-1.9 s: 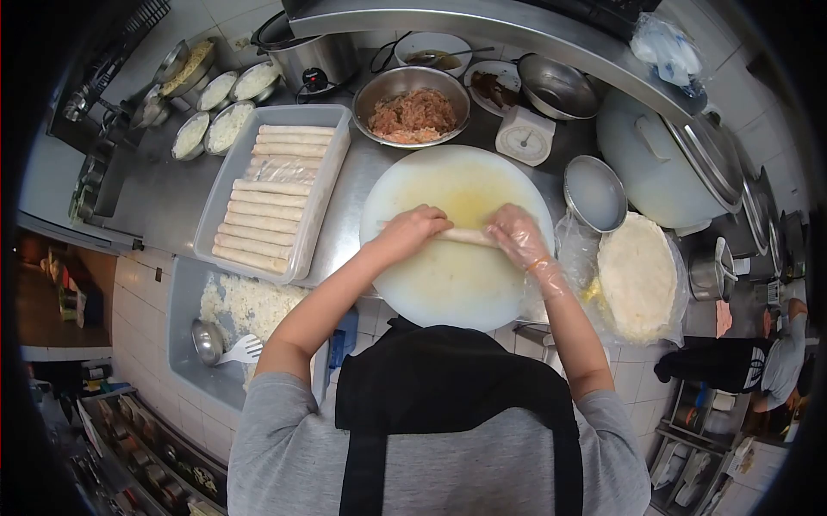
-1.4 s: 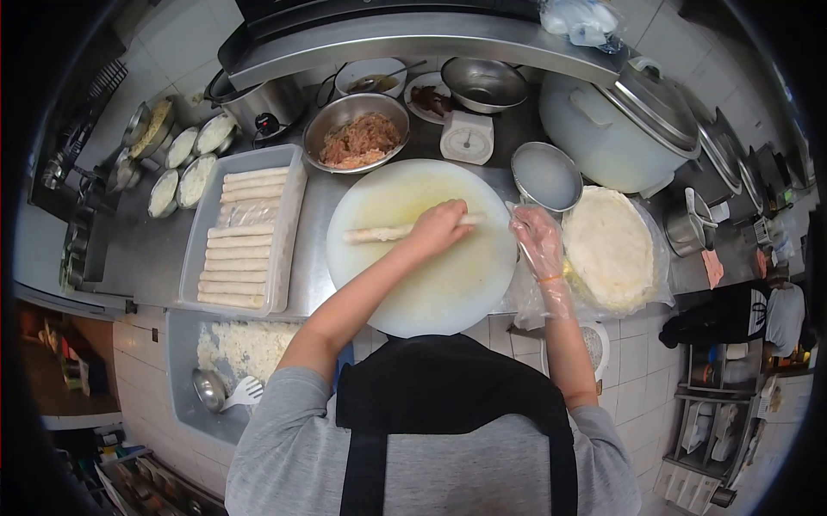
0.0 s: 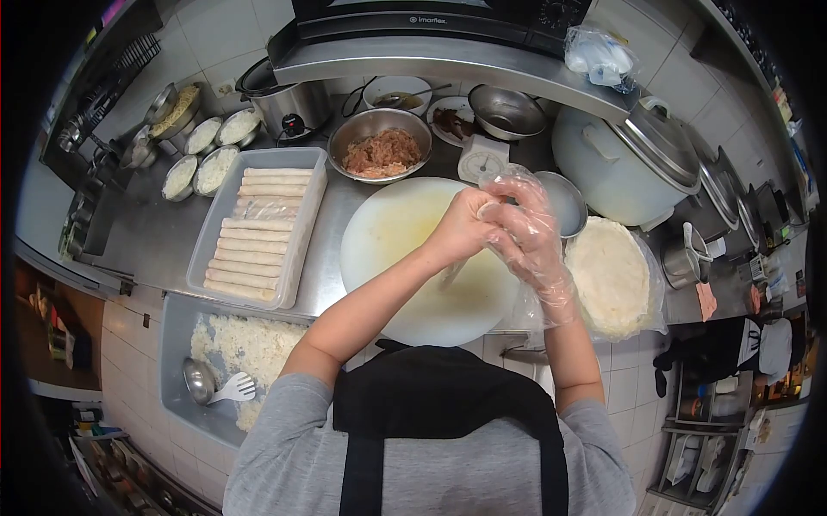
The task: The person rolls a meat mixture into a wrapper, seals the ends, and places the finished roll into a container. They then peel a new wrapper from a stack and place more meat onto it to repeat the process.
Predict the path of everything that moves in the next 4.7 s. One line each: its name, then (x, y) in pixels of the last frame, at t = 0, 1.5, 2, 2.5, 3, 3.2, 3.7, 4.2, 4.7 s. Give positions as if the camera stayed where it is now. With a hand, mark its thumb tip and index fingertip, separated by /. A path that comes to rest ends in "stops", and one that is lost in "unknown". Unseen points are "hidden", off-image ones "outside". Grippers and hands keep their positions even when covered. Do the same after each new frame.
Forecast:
filled spring roll: (463, 258) (476, 226) (480, 227) (476, 228) (478, 227) (469, 241) (443, 216) (443, 284) (465, 249)
left hand: (512, 230)/(496, 228) (512, 226)/(508, 226) (512, 228)/(509, 233) (517, 231)/(516, 229) (509, 232)/(511, 233) (508, 233)/(511, 233) (363, 143)/(414, 136) (486, 261)/(478, 258) (503, 244)/(490, 243)
right hand: (485, 233)/(487, 210) (533, 223)/(517, 207) (518, 225)/(511, 209) (536, 219)/(507, 205) (521, 230)/(503, 214) (505, 239)/(494, 218) (497, 262)/(475, 248) (469, 237)/(456, 220) (452, 287)/(440, 269)

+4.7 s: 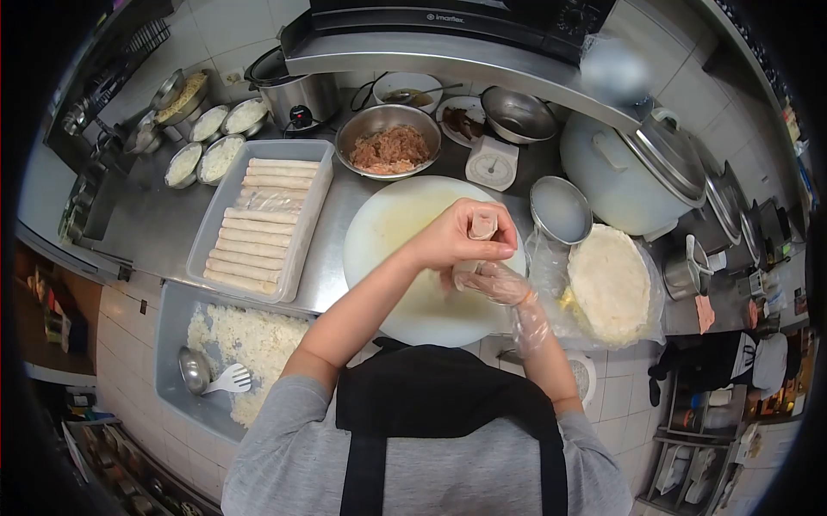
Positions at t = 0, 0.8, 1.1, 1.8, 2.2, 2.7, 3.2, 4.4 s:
filled spring roll: (473, 252) (468, 246) (466, 240) (478, 237) (472, 222) (476, 228) (454, 271) (458, 265)
left hand: (513, 249)/(499, 247) (503, 232)/(497, 232) (505, 234)/(493, 238) (507, 202)/(504, 178) (499, 231)/(488, 233) (510, 236)/(508, 233) (517, 248)/(513, 249) (503, 238)/(511, 240)
right hand: (456, 289)/(445, 270) (478, 244)/(479, 214) (523, 241)/(497, 212) (474, 261)/(448, 261) (502, 254)/(495, 226) (492, 243)/(489, 213) (482, 266)/(492, 221) (489, 253)/(488, 217)

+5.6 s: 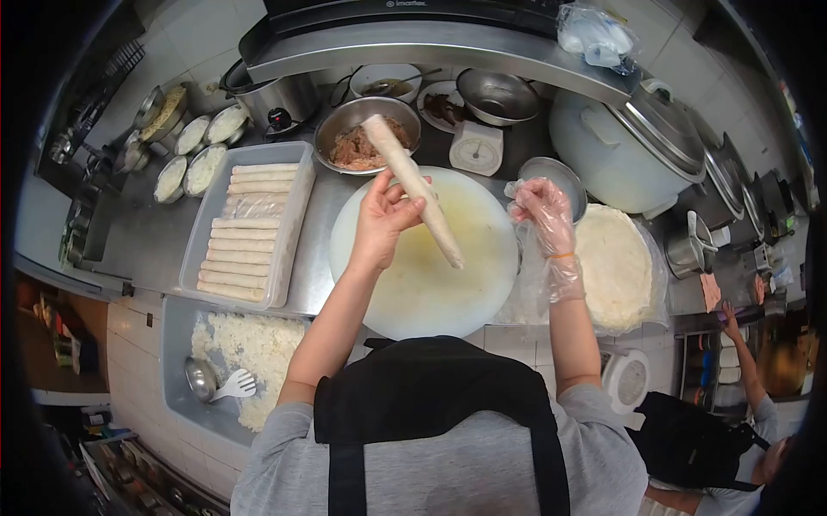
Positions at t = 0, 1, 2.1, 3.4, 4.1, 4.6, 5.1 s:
filled spring roll: (416, 188) (444, 192) (452, 190) (453, 175) (459, 175) (458, 178) (459, 182)
left hand: (424, 201)/(409, 165) (458, 218)/(446, 177) (464, 211)/(452, 172) (470, 200)/(452, 161) (475, 206)/(460, 156) (469, 196)/(455, 150) (473, 202)/(460, 155)
right hand: (515, 194)/(507, 188) (469, 199)/(470, 197) (559, 195)/(571, 191) (487, 207)/(488, 198) (486, 214)/(484, 173) (496, 216)/(486, 195) (490, 218)/(491, 209)

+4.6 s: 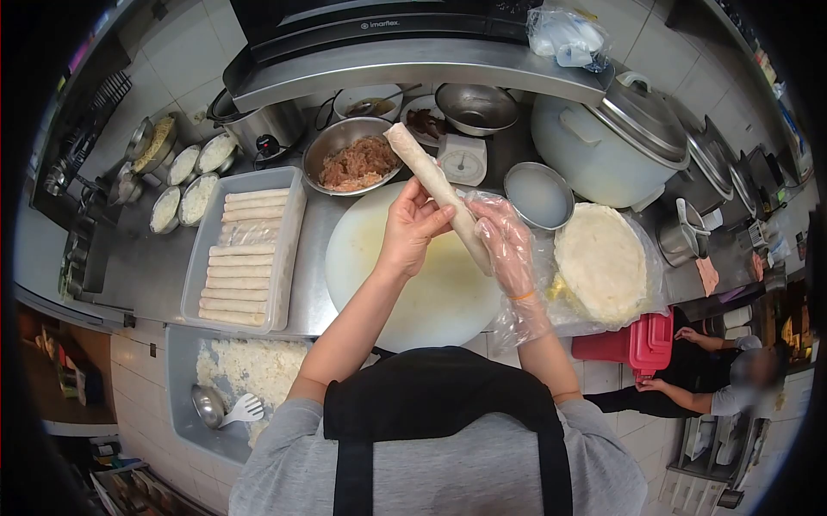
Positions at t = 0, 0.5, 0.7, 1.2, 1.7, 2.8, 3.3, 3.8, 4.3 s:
filled spring roll: (442, 192) (444, 195) (431, 193) (423, 189) (434, 189) (444, 186) (444, 191) (437, 205) (439, 237)
left hand: (454, 208)/(437, 164) (458, 213)/(443, 169) (443, 210)/(423, 165) (438, 204)/(415, 161) (445, 202)/(424, 160) (461, 209)/(438, 163) (461, 216)/(439, 169) (458, 239)/(437, 184) (431, 222)/(422, 200)
right hand: (481, 226)/(470, 206) (477, 227)/(477, 219) (532, 199)/(532, 194) (539, 200)/(551, 196) (535, 195)/(543, 195) (461, 239)/(468, 198) (459, 244)/(465, 199) (454, 239)/(471, 188) (482, 231)/(485, 205)

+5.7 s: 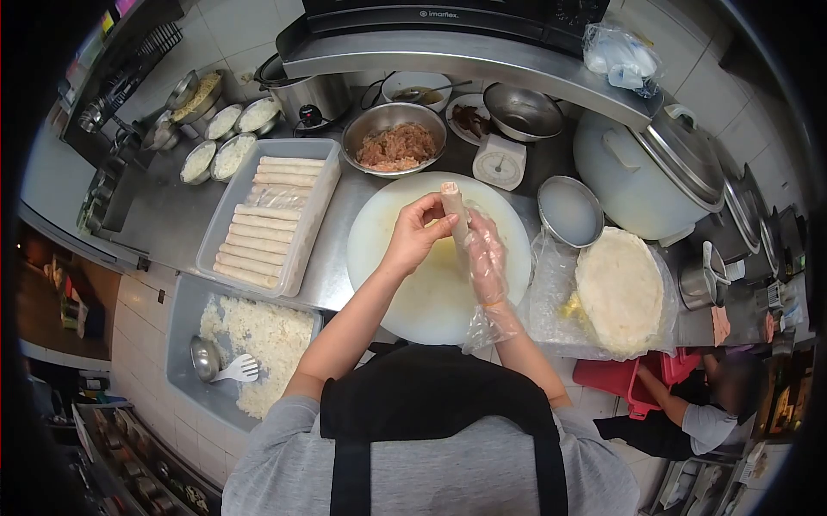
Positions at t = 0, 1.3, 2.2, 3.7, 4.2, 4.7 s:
filled spring roll: (459, 230) (462, 228) (445, 215) (271, 182) (281, 181) (281, 181)
left hand: (457, 217)/(458, 202) (460, 216)/(455, 195) (441, 191)/(436, 183) (241, 186)/(247, 181) (259, 195)/(268, 197) (265, 193)/(272, 179)
right hand: (467, 238)/(468, 212) (469, 247)/(485, 210) (455, 263)/(466, 227) (282, 192)/(287, 187) (298, 203)/(300, 198) (287, 165)/(299, 163)

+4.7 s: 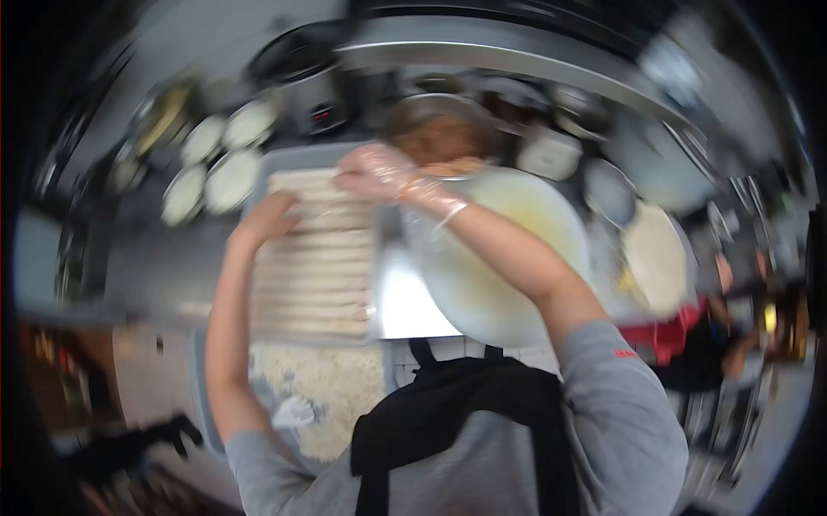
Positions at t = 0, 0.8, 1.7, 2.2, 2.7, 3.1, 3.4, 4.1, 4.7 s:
thin round wrapper sheet: (656, 258) (656, 258) (663, 259) (665, 246) (674, 218) (676, 194) (688, 183) (561, 228) (503, 257)
left hand: (295, 219)/(297, 200) (614, 256)/(612, 237) (661, 299)/(670, 286) (672, 246)/(665, 247) (694, 198)/(687, 194) (698, 151)/(692, 149) (729, 155)/(724, 150) (573, 191)/(573, 174) (458, 256)/(456, 241)
right hand: (340, 183)/(350, 178) (673, 339)/(676, 331) (678, 304)/(682, 294) (660, 291)/(667, 277) (636, 287)/(654, 255) (636, 286)/(651, 253) (638, 285)/(650, 253) (652, 241)/(649, 226) (551, 259)/(556, 238)

